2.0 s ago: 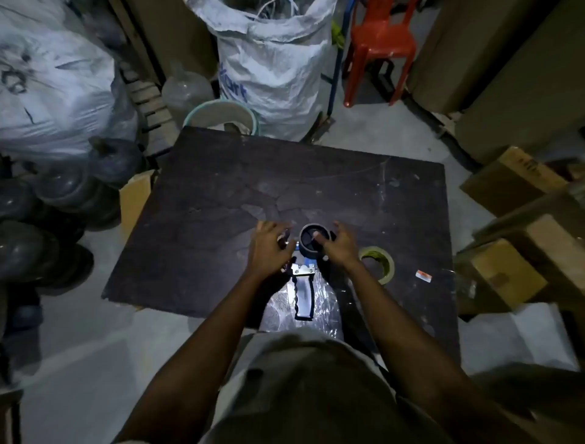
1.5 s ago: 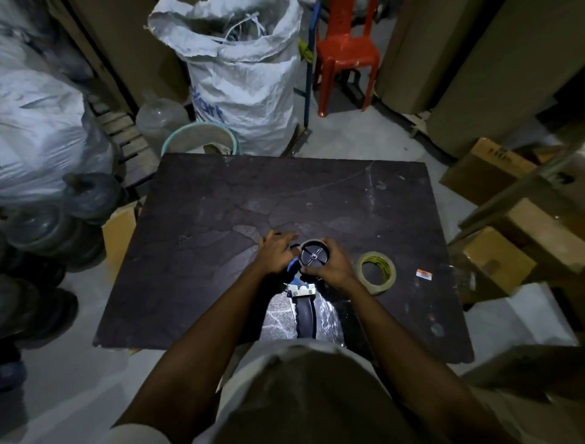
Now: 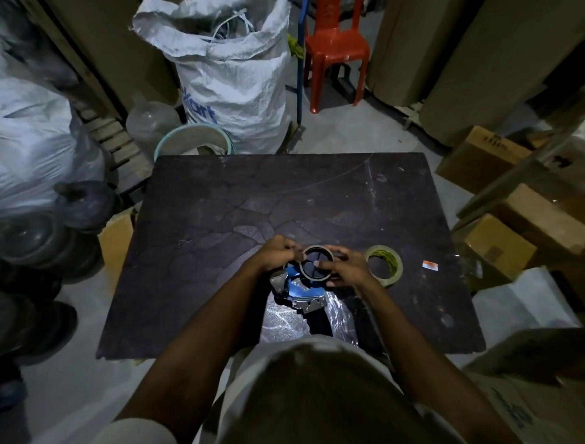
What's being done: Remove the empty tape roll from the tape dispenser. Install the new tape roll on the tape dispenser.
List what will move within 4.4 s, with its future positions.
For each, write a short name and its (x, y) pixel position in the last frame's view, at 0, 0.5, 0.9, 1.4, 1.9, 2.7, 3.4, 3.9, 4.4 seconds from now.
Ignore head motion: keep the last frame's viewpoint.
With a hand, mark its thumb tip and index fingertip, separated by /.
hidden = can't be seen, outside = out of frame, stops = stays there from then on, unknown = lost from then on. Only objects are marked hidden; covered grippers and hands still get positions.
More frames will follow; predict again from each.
blue tape dispenser gun: (303, 289) (302, 290) (302, 291) (304, 293) (304, 290) (304, 284) (296, 281) stops
empty cardboard tape roll: (317, 264) (314, 263) (313, 263) (312, 262) (319, 259) (353, 223) (337, 227) stops
left hand: (302, 262)/(307, 257) (301, 259)/(302, 254) (301, 261)/(300, 256) (301, 261)/(298, 260) (307, 256)/(304, 251) (284, 238)/(281, 235) (274, 292)/(273, 278) (275, 292)/(274, 273) (276, 290)/(273, 271)
right hand: (317, 265)/(324, 251) (313, 265)/(321, 251) (313, 266)/(320, 251) (311, 267)/(320, 253) (315, 260)/(329, 251) (338, 236)/(361, 212) (290, 304)/(289, 291) (293, 303)/(289, 293) (290, 314)/(287, 308)

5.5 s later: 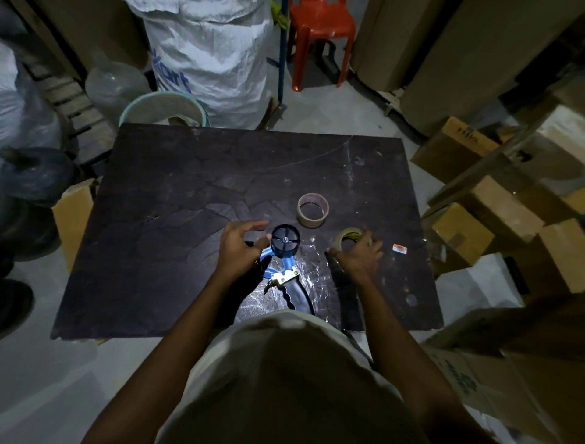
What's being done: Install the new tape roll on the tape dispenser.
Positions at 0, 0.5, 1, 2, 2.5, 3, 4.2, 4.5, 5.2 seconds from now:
full clear tape roll with yellow core: (352, 245) (316, 206) (297, 211) (285, 220) (286, 226) (284, 232) (298, 226) (301, 226) (286, 221)
left hand: (270, 237)/(269, 223) (299, 226)/(295, 211) (291, 225)/(290, 220) (274, 207)/(274, 197) (269, 214)/(270, 213) (262, 223)/(264, 222) (276, 237)/(279, 222) (277, 227)/(277, 224) (263, 208)/(267, 217)
right hand: (328, 251)/(364, 234) (311, 195)/(330, 191) (303, 211)/(305, 211) (292, 233)/(291, 217) (293, 238)/(293, 224) (291, 242)/(288, 231) (303, 241)/(300, 229) (305, 242)/(302, 229) (308, 244)/(296, 231)

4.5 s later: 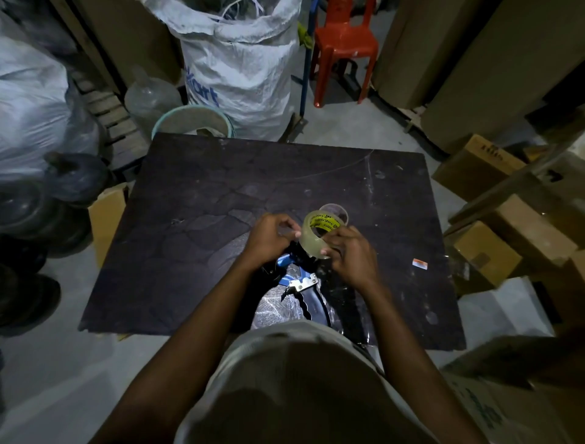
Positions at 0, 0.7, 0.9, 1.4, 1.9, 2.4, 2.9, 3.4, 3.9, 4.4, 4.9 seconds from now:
full clear tape roll with yellow core: (322, 233) (307, 228) (306, 227) (305, 233) (307, 238) (306, 241) (311, 232) (304, 231) (309, 244) stops
left hand: (297, 235)/(297, 232) (284, 216)/(288, 224) (292, 214)/(291, 224) (291, 230)/(290, 232) (294, 231)/(284, 252) (292, 234)/(284, 244) (292, 231)/(292, 223) (291, 240)/(294, 244) (275, 226)/(279, 219) (289, 237)/(290, 228) (291, 239)/(291, 227)
right hand: (324, 250)/(322, 238) (327, 253)/(316, 239) (320, 248)/(314, 237) (309, 245)/(318, 221) (303, 258)/(315, 222) (302, 263)/(309, 247) (307, 244)/(310, 232) (300, 252)/(318, 209) (299, 267)/(312, 218) stops

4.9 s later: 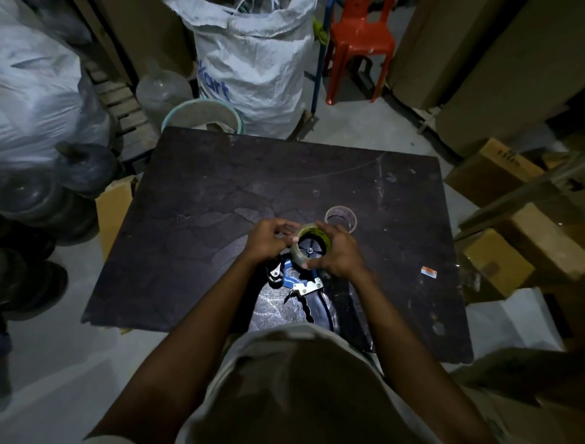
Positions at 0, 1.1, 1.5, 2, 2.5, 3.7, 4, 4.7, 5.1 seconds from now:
full clear tape roll with yellow core: (312, 245) (310, 252) (312, 251) (311, 253) (312, 252) (312, 252) (304, 252) stops
left hand: (298, 241)/(297, 229) (286, 249)/(292, 237) (278, 252)/(277, 247) (299, 274)/(293, 266) (292, 268)/(289, 268) (294, 267)/(289, 271) (288, 271)/(283, 275) (284, 281)/(280, 284) (285, 287)/(281, 288)
right hand: (304, 267)/(319, 222) (302, 274)/(314, 231) (311, 269)/(324, 240) (322, 264)/(322, 253) (317, 270)/(323, 256) (300, 306)/(317, 285) stops

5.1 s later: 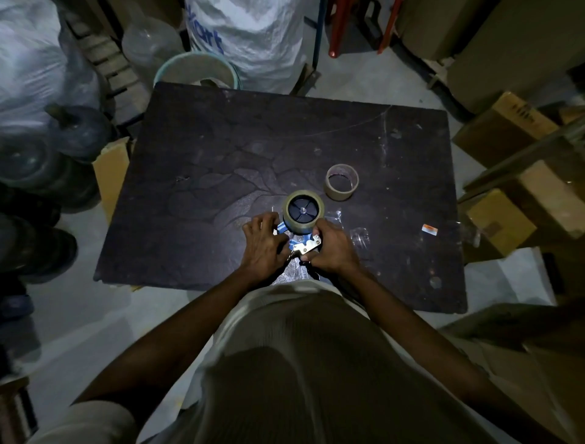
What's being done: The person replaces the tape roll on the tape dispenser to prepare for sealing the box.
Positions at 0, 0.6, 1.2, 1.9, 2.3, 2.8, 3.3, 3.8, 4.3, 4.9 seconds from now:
blue tape dispenser gun: (302, 241) (302, 241) (305, 237) (311, 224) stops
full clear tape roll with yellow core: (303, 211) (303, 210) (309, 208) (332, 206) (332, 204) (332, 204) (329, 204) stops
left hand: (286, 245)/(282, 245) (287, 253)/(283, 251) (268, 281)/(263, 286) (285, 236)/(284, 215) (292, 236)/(291, 231) (282, 228)/(283, 229) (284, 230)/(287, 221) (284, 229)/(286, 224) (283, 230)/(284, 226) (279, 227)/(276, 219)
right hand: (302, 264)/(316, 239) (305, 262)/(320, 240) (304, 252)/(320, 233) (308, 244)/(317, 232) (310, 244)/(320, 231) (313, 244)/(326, 231) (313, 249)/(328, 229) (298, 245)/(326, 221) (292, 240)/(328, 211) (303, 250)/(339, 214)

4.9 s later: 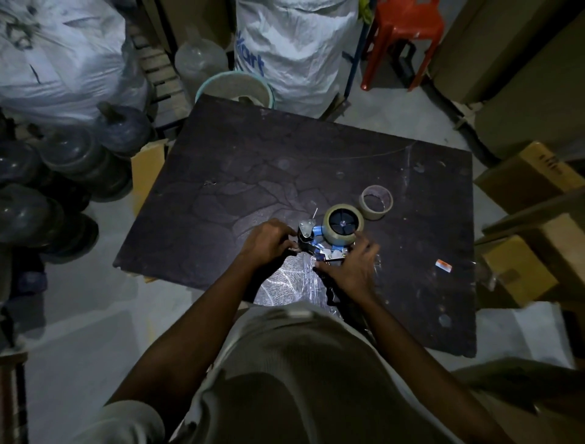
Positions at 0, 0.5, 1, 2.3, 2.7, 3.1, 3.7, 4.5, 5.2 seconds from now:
blue tape dispenser gun: (327, 246) (328, 246) (329, 248) (340, 219) (341, 221) (357, 251) (358, 307) (340, 304) (339, 388)
full clear tape roll with yellow core: (343, 224) (343, 224) (342, 224) (368, 184) (367, 186) (387, 219) (371, 281) (346, 276) (343, 360)
left hand: (295, 242)/(293, 233) (289, 229)/(294, 264) (296, 244)/(304, 255) (299, 209)/(298, 214) (298, 214)/(296, 217) (270, 185)/(268, 193) (323, 224)/(317, 221) (288, 280)/(319, 249) (292, 306)/(319, 285)
right hand: (315, 267)/(355, 237) (321, 267)/(331, 271) (321, 265)/(319, 270) (369, 216)/(334, 250) (363, 219)/(336, 252) (378, 256)/(359, 289) (351, 321)/(352, 324) (328, 313)/(332, 322) (324, 400)/(327, 424)

